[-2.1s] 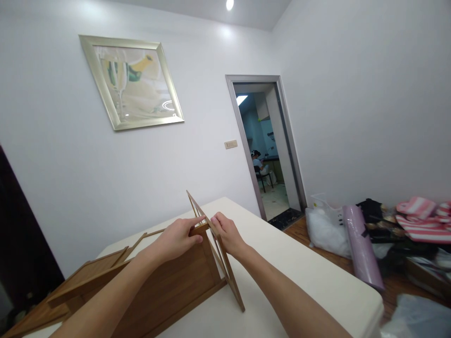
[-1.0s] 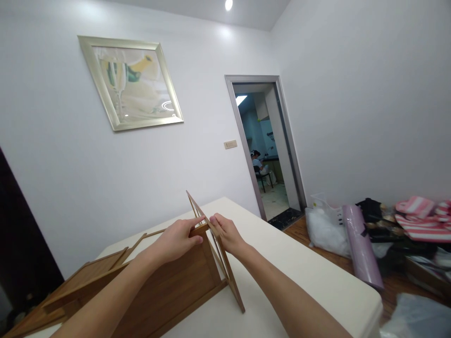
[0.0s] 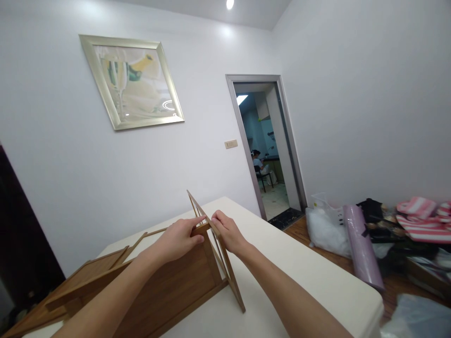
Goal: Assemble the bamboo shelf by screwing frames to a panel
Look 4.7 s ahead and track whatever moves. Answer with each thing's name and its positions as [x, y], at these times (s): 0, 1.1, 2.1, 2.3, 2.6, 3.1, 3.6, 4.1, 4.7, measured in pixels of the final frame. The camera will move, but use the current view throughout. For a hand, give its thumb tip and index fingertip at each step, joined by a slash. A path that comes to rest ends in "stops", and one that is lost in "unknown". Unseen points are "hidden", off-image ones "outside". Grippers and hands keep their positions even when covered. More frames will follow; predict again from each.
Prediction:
solid bamboo shelf panel: [166, 284] [166, 283] [158, 292] [155, 291] [155, 291] [167, 281] [163, 280] stops
bamboo ladder side frame: [216, 241] [216, 241] [208, 233] [209, 233] [207, 231] [208, 227] [208, 227] [205, 229] [204, 231]
left hand: [201, 236]/[208, 217] [200, 236]/[208, 217] [171, 253]/[173, 231] [157, 300]/[165, 281] [116, 327]/[108, 329] [128, 321]/[124, 309] [127, 316]/[123, 305] [125, 319]/[118, 311] [125, 319]/[119, 310]
right hand: [213, 218]/[214, 225] [214, 213]/[217, 226] [226, 287]/[223, 276] [228, 282]/[224, 279] [228, 279]/[226, 279] [223, 273]/[233, 287] [223, 270]/[229, 287] [227, 299]/[228, 290] [235, 311]/[232, 290]

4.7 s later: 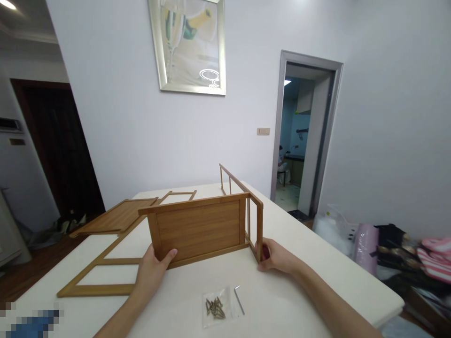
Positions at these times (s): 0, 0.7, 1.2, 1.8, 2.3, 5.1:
small metal screw: hidden hidden hidden hidden [233, 287] [257, 247]
right hand: [262, 270]/[260, 254] [264, 283]/[260, 284] [231, 304]/[217, 304] [233, 299]/[227, 308] [239, 298]/[236, 303] [263, 248]/[258, 241]

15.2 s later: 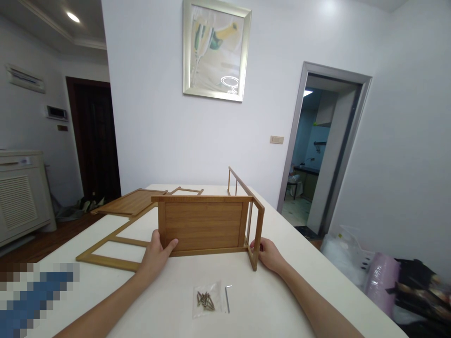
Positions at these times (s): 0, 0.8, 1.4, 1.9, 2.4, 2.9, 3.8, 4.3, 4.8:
left hand: [175, 238]/[165, 238] [176, 238]/[165, 238] [175, 238]/[165, 237] [176, 238]/[164, 239] [172, 235]/[160, 224] [174, 237]/[166, 233] stops

